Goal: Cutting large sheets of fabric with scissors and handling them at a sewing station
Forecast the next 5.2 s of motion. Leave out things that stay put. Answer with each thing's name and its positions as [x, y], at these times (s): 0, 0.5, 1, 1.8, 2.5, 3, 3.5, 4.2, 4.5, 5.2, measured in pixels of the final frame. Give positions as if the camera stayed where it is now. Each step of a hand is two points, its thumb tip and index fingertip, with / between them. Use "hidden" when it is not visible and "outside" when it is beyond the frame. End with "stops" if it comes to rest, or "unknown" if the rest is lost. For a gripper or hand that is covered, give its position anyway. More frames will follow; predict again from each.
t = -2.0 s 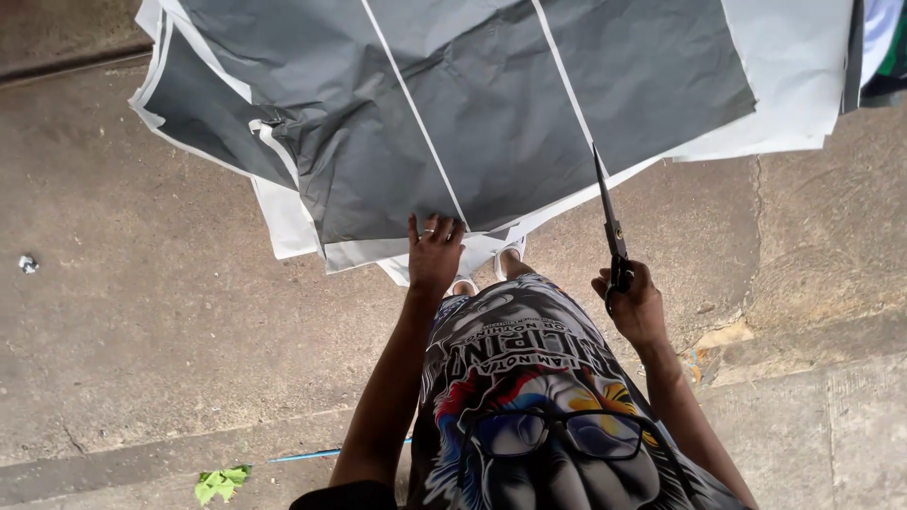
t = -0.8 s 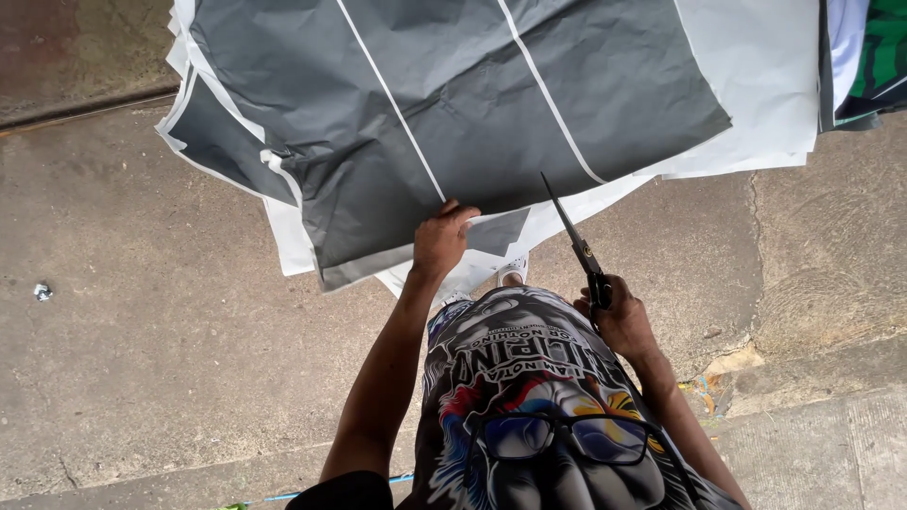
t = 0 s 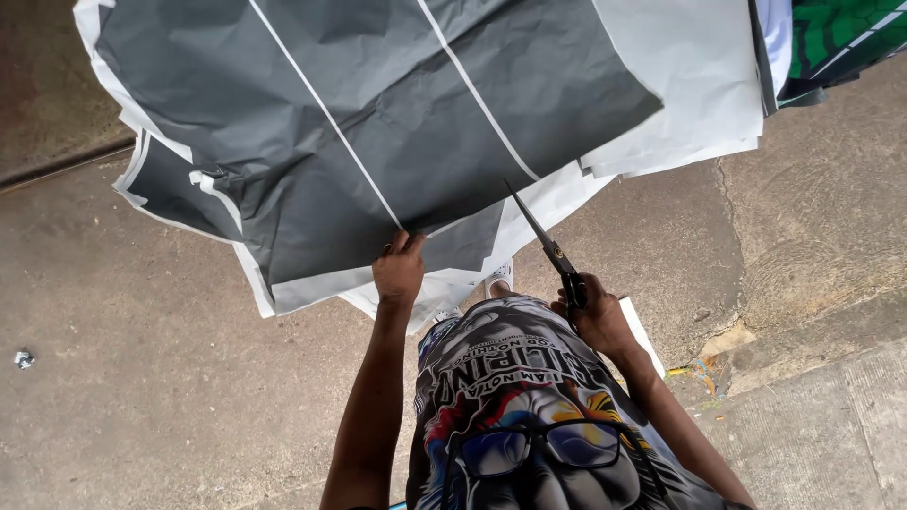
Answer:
large black scissors: [554, 254] [553, 252] [550, 256] [494, 209] [549, 172] [556, 206] [557, 211] [568, 212] [571, 214] [561, 213]
gray sheet with white lines: [390, 99] [397, 117] [401, 124] [413, 128] [423, 135] [437, 128] [440, 129] [447, 130] [446, 131] [440, 129]
left hand: [414, 247]/[424, 237] [422, 255]/[436, 243] [423, 263]/[418, 244] [437, 297]/[440, 305] [353, 244]/[352, 262] [360, 250]/[360, 260] [343, 238]/[335, 252] [344, 235]/[332, 248] [344, 234]/[333, 241] [309, 236]/[289, 222]
right hand: [555, 306]/[567, 280] [559, 306]/[567, 281] [553, 308]/[568, 284] [473, 252]/[511, 240] [505, 215]/[538, 200] [514, 249]/[546, 236] [521, 251]/[550, 238] [533, 255]/[561, 242] [534, 256]/[562, 242] [527, 257]/[554, 242]

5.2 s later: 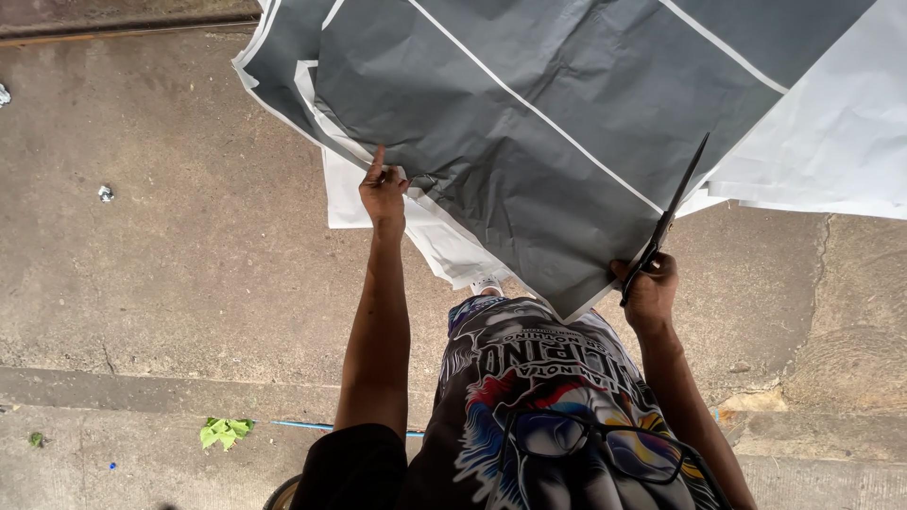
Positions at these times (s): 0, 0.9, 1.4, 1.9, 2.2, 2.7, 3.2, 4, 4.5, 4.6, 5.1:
large black scissors: [663, 225] [662, 227] [644, 258] [644, 252] [640, 253] [638, 253] [638, 253] [639, 254] [639, 251] [638, 251] [629, 249]
gray sheet with white lines: [567, 96] [565, 90] [571, 90] [580, 92] [575, 94] [572, 94] [569, 93] [570, 92] [569, 92] [567, 93] [507, 91]
left hand: [396, 166]/[381, 147] [395, 168]/[374, 153] [446, 193]/[437, 191] [429, 174]/[422, 175] [424, 173]/[409, 180] [402, 167]/[394, 150] [412, 175]/[404, 177] [421, 175]/[394, 158] [427, 178]/[407, 166] [432, 180]/[408, 165] [364, 144]/[328, 130]
right hand: [609, 258]/[641, 252] [606, 260]/[639, 254] [586, 285]/[613, 284] [588, 294]/[616, 284] [586, 295]/[615, 285] [587, 295]/[616, 286] [588, 295]/[616, 285] [590, 295]/[618, 285] [587, 294]/[616, 284] [588, 293]/[615, 284] [589, 282]/[613, 279]

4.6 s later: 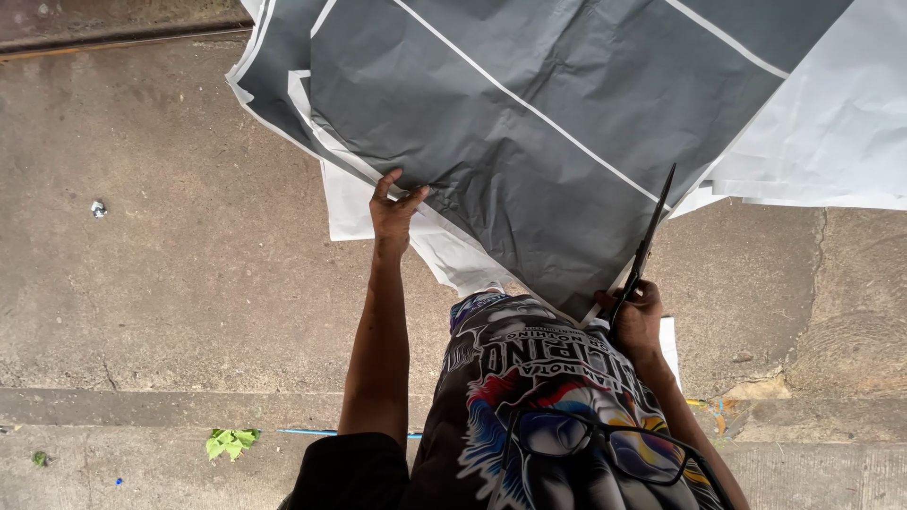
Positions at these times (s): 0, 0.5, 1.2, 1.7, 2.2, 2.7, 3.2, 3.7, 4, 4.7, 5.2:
large black scissors: [642, 251] [633, 250] [600, 311] [547, 271] [545, 279] [539, 269] [518, 218] [499, 166] [491, 141] [457, 76] [408, 4]
gray sheet with white lines: [564, 93] [501, 92] [511, 95] [523, 107] [530, 116] [521, 124] [539, 112] [546, 91] [549, 74] [539, 41] [521, 46]
left hand: [429, 186]/[404, 171] [358, 151]/[321, 139] [494, 235]/[500, 230] [501, 237]/[508, 235] [502, 242]/[509, 239] [498, 245]/[513, 229] [511, 257]/[527, 246] [527, 270]/[543, 262] [539, 274]/[551, 266] [538, 306]/[563, 269] [548, 311]/[568, 274]
right hand: [592, 295]/[620, 285] [594, 285]/[617, 280] [617, 360]/[618, 345] [555, 318]/[560, 318] [546, 315]/[557, 317] [542, 306]/[557, 308] [520, 247]/[540, 258] [497, 183]/[514, 199] [488, 158]/[504, 174] [445, 84]/[475, 97] [391, 11]/[426, 29]

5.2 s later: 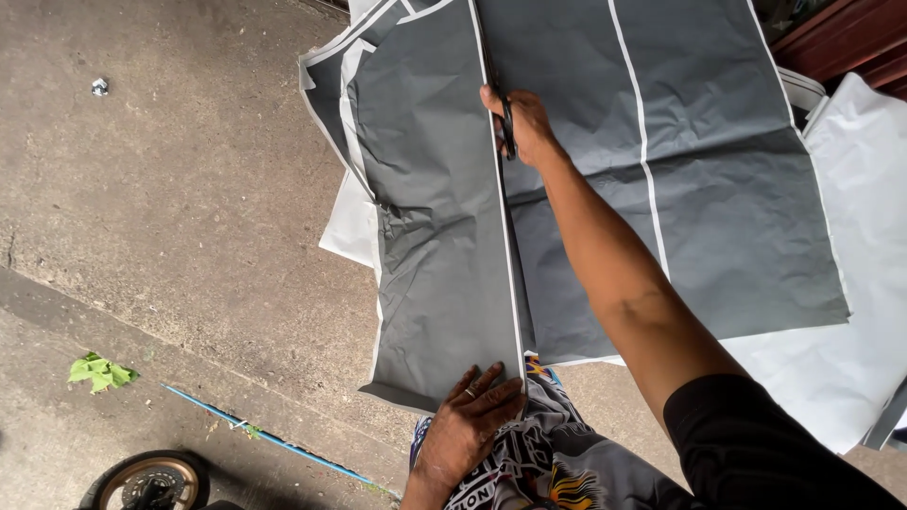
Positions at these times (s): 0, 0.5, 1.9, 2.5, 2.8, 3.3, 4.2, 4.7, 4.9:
large black scissors: [497, 88] [536, 104] [599, 443] [579, 449] [587, 424] [598, 399] [637, 349] [665, 289] [680, 269]
gray sheet with white lines: [584, 191] [627, 180] [543, 149] [551, 160] [548, 159] [554, 165] [543, 186] [532, 212] [527, 222]
left hand: [493, 422]/[528, 399] [502, 357]/[507, 328] [489, 258]/[478, 251] [567, 340]/[563, 330] [580, 328]/[586, 324] [586, 330]/[606, 328] [573, 355]/[603, 358] [551, 385]/[589, 392] [539, 404]/[569, 408]
right hand: [480, 86]/[502, 115] [508, 121]/[538, 127] [560, 475]/[572, 471] [555, 477]/[556, 471] [564, 450]/[566, 445] [565, 431]/[570, 430] [616, 354]/[604, 367] [649, 283]/[638, 308] [665, 261]/[656, 289]

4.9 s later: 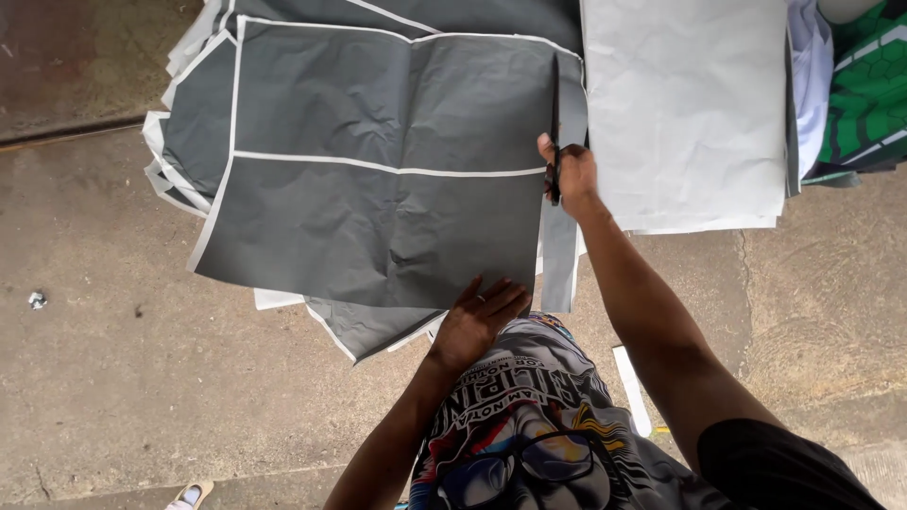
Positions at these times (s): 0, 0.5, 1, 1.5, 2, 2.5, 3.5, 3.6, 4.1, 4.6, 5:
large black scissors: [554, 135] [576, 108] [579, 122] [565, 239] [536, 289] [517, 269] [501, 258] [501, 251] [503, 227] [504, 218] [504, 197]
gray sheet with white lines: [398, 170] [405, 166] [403, 175] [319, 158] [323, 156] [325, 159] [337, 175] [342, 179] [359, 186] [362, 191] [365, 198]
left hand: [509, 312]/[532, 298] [474, 317]/[507, 310] [457, 323]/[490, 324] [351, 306]/[351, 285] [473, 233]/[476, 228] [471, 239]/[480, 237] [480, 261]/[495, 241] [484, 268]/[498, 247] [493, 289]/[511, 269] [490, 302]/[508, 281] [477, 317]/[507, 300]
right hand: [537, 135]/[550, 163] [571, 116]/[566, 149] [559, 125]/[568, 151] [554, 280]/[567, 273] [532, 333]/[545, 318] [512, 308]/[527, 300] [495, 293]/[506, 297] [492, 280]/[502, 290] [490, 243]/[501, 260] [490, 240]/[505, 255] [490, 214]/[504, 235]

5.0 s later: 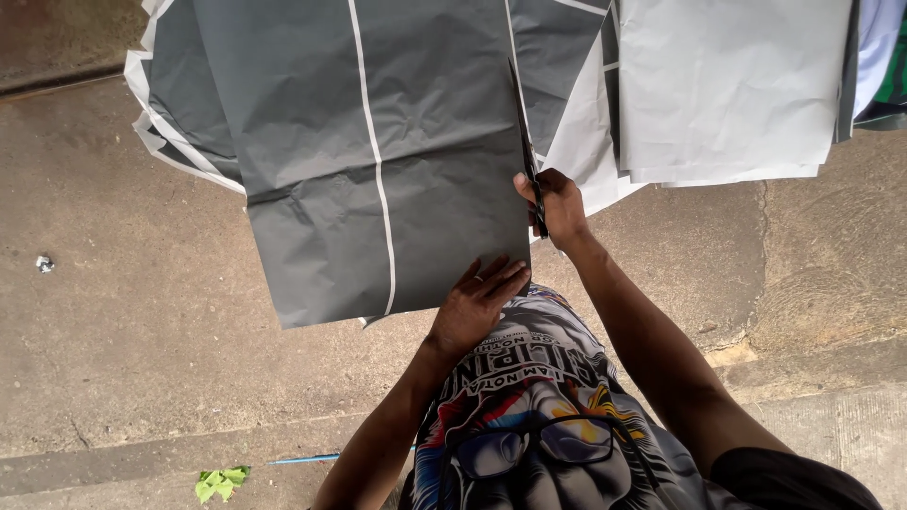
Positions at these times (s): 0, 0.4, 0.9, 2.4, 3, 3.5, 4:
large black scissors: [529, 156] [530, 121] [558, 41] [562, 238] [550, 253] [537, 240] [527, 226]
gray sheet with white lines: [378, 162] [383, 168] [396, 161] [279, 134] [282, 130] [308, 140] [319, 148]
left hand: [500, 286]/[534, 269] [497, 305]/[532, 293] [479, 345]/[520, 318] [407, 236]/[400, 243] [486, 177]/[488, 180] [508, 201]/[512, 201] [506, 221]/[516, 207]
right hand: [513, 175]/[527, 197] [512, 134]/[527, 158] [537, 45]/[549, 79] [558, 277]/[570, 269] [549, 301]/[561, 288] [538, 283]/[550, 273] [522, 264]/[533, 263]

